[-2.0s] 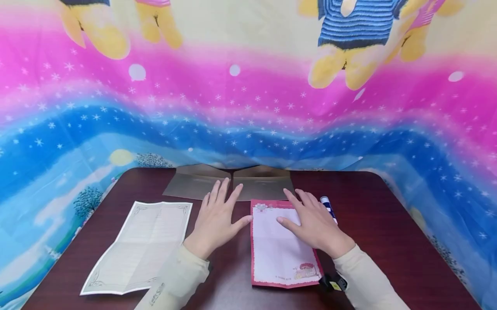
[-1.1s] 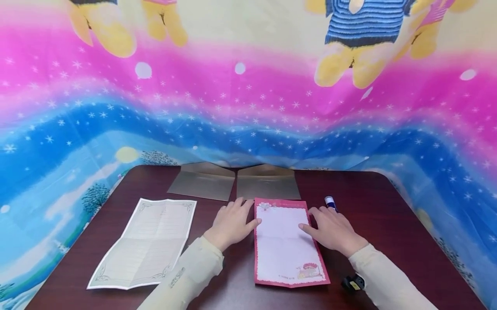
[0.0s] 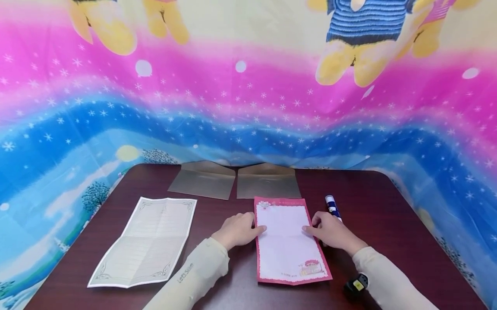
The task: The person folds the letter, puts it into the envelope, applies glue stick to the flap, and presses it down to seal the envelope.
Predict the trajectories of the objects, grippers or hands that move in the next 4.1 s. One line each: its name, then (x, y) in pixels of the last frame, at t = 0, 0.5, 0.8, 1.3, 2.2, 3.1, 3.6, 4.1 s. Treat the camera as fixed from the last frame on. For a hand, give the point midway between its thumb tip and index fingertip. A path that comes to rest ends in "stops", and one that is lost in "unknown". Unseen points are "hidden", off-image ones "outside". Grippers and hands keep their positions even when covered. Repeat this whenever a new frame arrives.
pink-bordered letter paper: (288, 239) (290, 236) (287, 229) (280, 222) (277, 215) (279, 235) (281, 246) (275, 233)
left hand: (263, 231) (264, 224) (261, 221) (252, 214) (247, 208) (248, 210) (270, 226) (263, 221)
right hand: (311, 230) (312, 222) (312, 218) (307, 218) (305, 209) (302, 210) (292, 207) (296, 196)

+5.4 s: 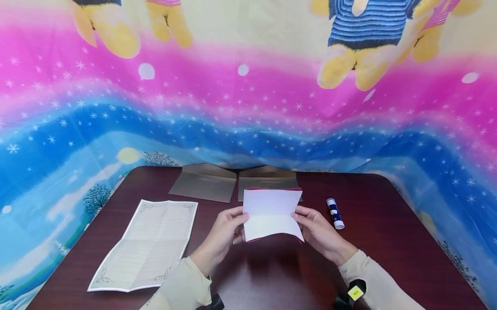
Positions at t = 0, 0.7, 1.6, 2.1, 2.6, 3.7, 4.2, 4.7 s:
pink-bordered letter paper: (272, 215) (277, 232) (277, 236) (273, 218) (285, 214) stops
left hand: (253, 215) (257, 217) (267, 238) (266, 226) (262, 214) (255, 197) (250, 197) (248, 199)

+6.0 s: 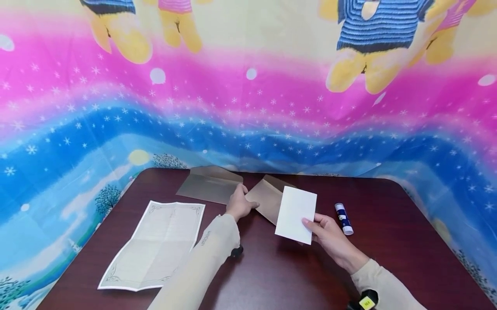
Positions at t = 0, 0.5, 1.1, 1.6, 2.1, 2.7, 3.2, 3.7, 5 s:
pink-bordered letter paper: (296, 215) (300, 215) (303, 217) (301, 219) (300, 220) (294, 224) (285, 227) (291, 224) (290, 227)
gold envelope: (271, 201) (272, 201) (277, 214) (274, 219) (272, 221) (271, 231) stops
left hand: (256, 199) (254, 194) (263, 203) (257, 205) (264, 216) (261, 218) (257, 217) (244, 213) (244, 213)
right hand: (304, 219) (307, 218) (310, 220) (307, 224) (305, 225) (302, 226) (292, 229) (299, 226) (295, 227)

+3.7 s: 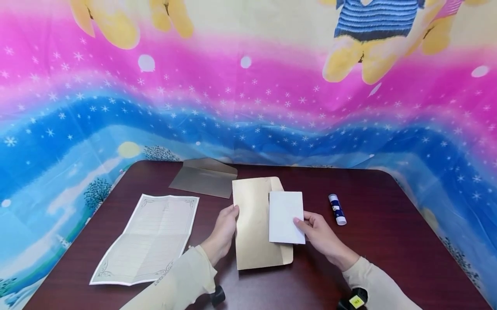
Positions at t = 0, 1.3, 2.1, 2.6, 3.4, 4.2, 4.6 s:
gold envelope: (261, 223) (262, 224) (266, 227) (266, 230) (269, 224) (264, 215) (255, 206)
left hand: (239, 207) (239, 206) (244, 208) (245, 209) (258, 214) (257, 218) (248, 212)
right hand: (294, 218) (290, 220) (276, 224) (272, 228) (271, 222) (276, 211) (290, 210)

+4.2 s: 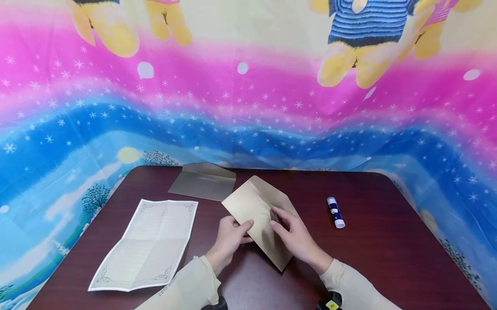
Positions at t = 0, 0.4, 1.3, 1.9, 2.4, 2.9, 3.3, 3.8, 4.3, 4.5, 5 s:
gold envelope: (262, 218) (253, 209) (261, 205) (267, 213) (270, 225) stops
left hand: (255, 221) (246, 215) (233, 213) (232, 225) (233, 237) (234, 239) (235, 241) (247, 243) (252, 232) (253, 227) (252, 224)
right hand: (274, 214) (288, 212) (295, 216) (302, 220) (306, 234) (306, 237) (306, 238) (306, 239) (312, 218) (320, 208) (337, 210)

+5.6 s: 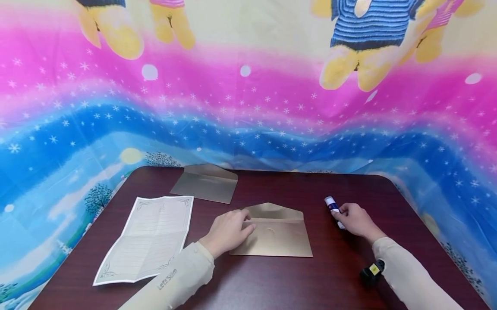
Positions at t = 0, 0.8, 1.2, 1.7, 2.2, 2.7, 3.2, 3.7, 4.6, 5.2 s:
blue and white glue stick: (335, 211) (304, 209) (288, 231) (279, 245) (272, 252) (273, 262) (280, 258) (331, 227) (320, 228) (315, 231)
translucent glue stick cap: (329, 201) (296, 203) (276, 225) (262, 238) (254, 248) (257, 256) (262, 253) (241, 236) (214, 213) (216, 218)
left hand: (254, 223) (261, 222) (269, 226) (270, 246) (262, 255) (259, 263) (264, 263) unknown
right hand: (339, 216) (308, 214) (285, 234) (274, 252) (264, 259) (268, 269) (275, 269) (325, 237) (316, 234) (312, 237)

